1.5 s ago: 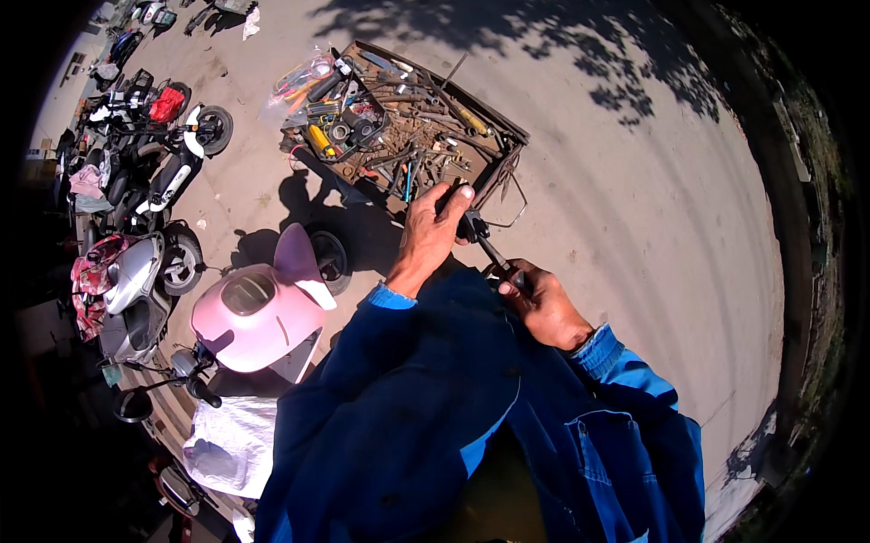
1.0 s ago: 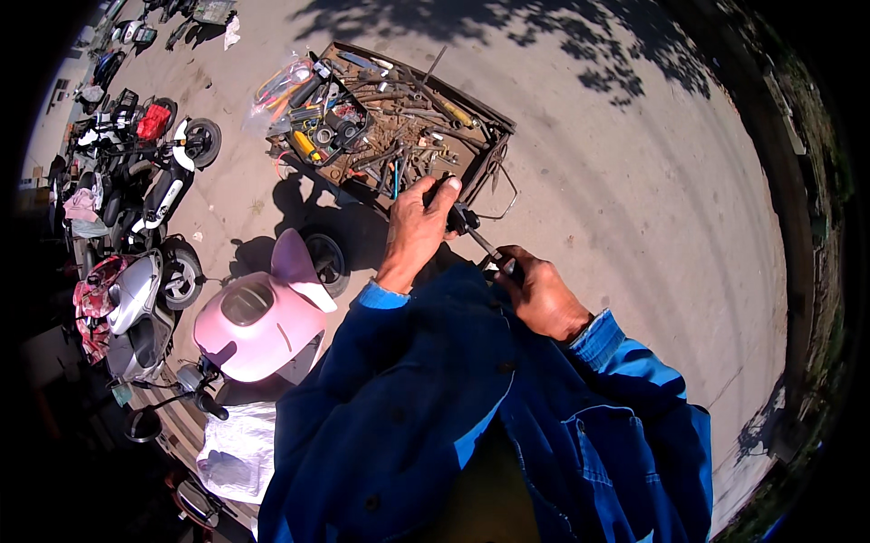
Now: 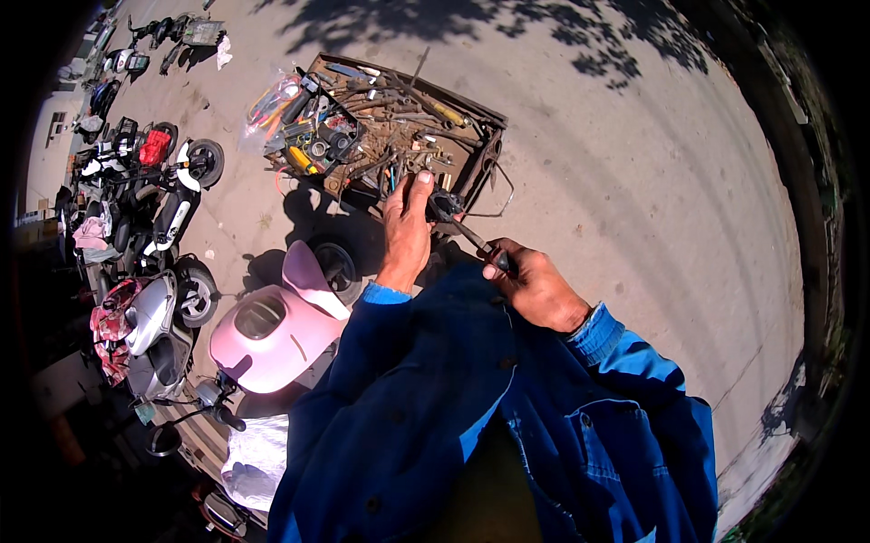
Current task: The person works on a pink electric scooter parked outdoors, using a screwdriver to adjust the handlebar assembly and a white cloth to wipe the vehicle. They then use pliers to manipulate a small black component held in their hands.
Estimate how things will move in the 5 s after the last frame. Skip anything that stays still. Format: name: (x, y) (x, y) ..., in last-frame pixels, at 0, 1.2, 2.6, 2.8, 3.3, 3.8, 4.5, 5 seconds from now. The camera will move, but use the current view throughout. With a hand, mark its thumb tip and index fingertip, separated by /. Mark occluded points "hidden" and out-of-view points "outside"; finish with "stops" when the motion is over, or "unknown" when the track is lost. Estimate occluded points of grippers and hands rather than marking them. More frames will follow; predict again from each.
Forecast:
small black switch component: (440, 205) (451, 200) (443, 210) (446, 210) (450, 194) (458, 192) (437, 204) (445, 206)
red-handled needle-nose pliers: (489, 251) (488, 263) (486, 274) (489, 272) (485, 257) (512, 255) (490, 253) (494, 251)
left hand: (426, 172)/(436, 181) (422, 168)/(454, 186) (400, 169)/(449, 186) (414, 167)/(451, 193) (416, 149)/(459, 172) (455, 165)/(460, 175) (427, 179)/(436, 177) (436, 180)/(443, 183)
right hand: (487, 271)/(493, 270) (502, 273)/(466, 284) (502, 283)/(462, 291) (503, 281)/(465, 287) (509, 261)/(456, 267) (518, 280)/(511, 271) (503, 281)/(507, 248) (507, 277)/(511, 251)

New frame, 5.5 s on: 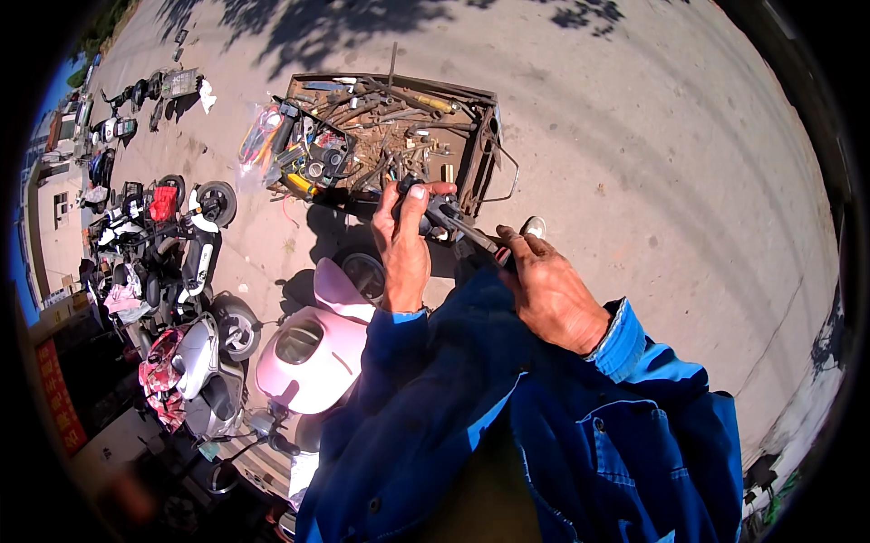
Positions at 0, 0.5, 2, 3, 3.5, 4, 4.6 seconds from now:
small black switch component: (435, 209) (436, 212) (434, 211) (416, 206) (428, 211) (438, 216) (437, 216)
red-handled needle-nose pliers: (495, 248) (496, 249) (495, 251) (499, 255) (493, 259) (495, 264) (510, 261)
left hand: (416, 186)/(435, 186) (415, 190)/(438, 190) (417, 182)/(426, 190) (393, 192)/(414, 187) (408, 189)/(428, 189) (412, 194)/(435, 180) (412, 191)/(435, 178)
right hand: (511, 273)/(507, 235) (515, 276)/(510, 237) (504, 271)/(501, 246) (506, 274)/(496, 279) (499, 273)/(492, 286) (502, 271)/(495, 286) (519, 281)/(504, 283)

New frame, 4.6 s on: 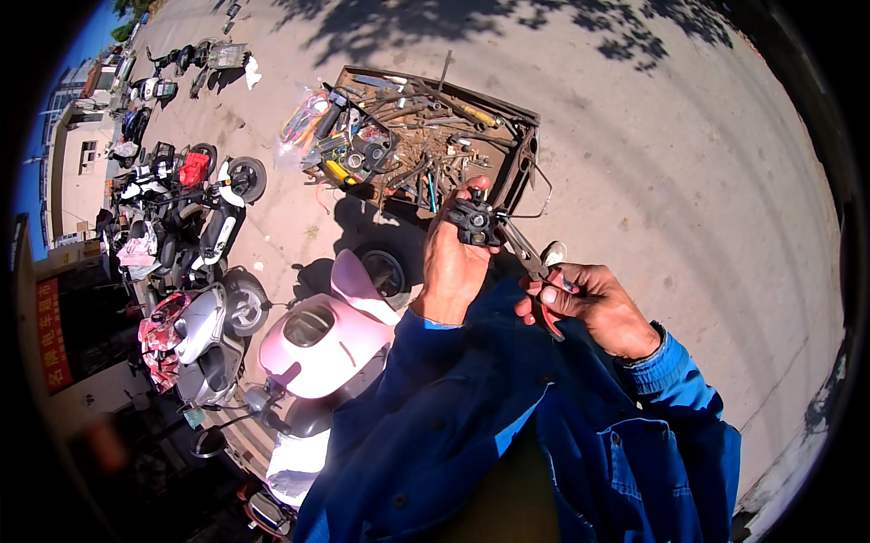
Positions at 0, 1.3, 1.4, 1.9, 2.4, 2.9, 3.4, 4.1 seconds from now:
small black switch component: (473, 220) (502, 205) (503, 205) (505, 195) (530, 194) (510, 212) (375, 266) (322, 289)
red-handled needle-nose pliers: (537, 271) (558, 261) (559, 260) (570, 252) (599, 195) (566, 200) (515, 210) (487, 207)
left hand: (453, 193)/(477, 184) (473, 175)/(495, 166) (475, 176)/(495, 166) (483, 189)/(486, 159) (529, 214)/(505, 159) (518, 225)/(498, 197) (359, 275)/(370, 260) (327, 298)/(335, 290)
right hand: (543, 291)/(529, 292) (565, 283)/(549, 285) (565, 282)/(549, 284) (571, 273)/(554, 267) (583, 217)/(579, 207) (559, 226)/(556, 214) (513, 224)/(517, 223) (481, 222)/(489, 198)

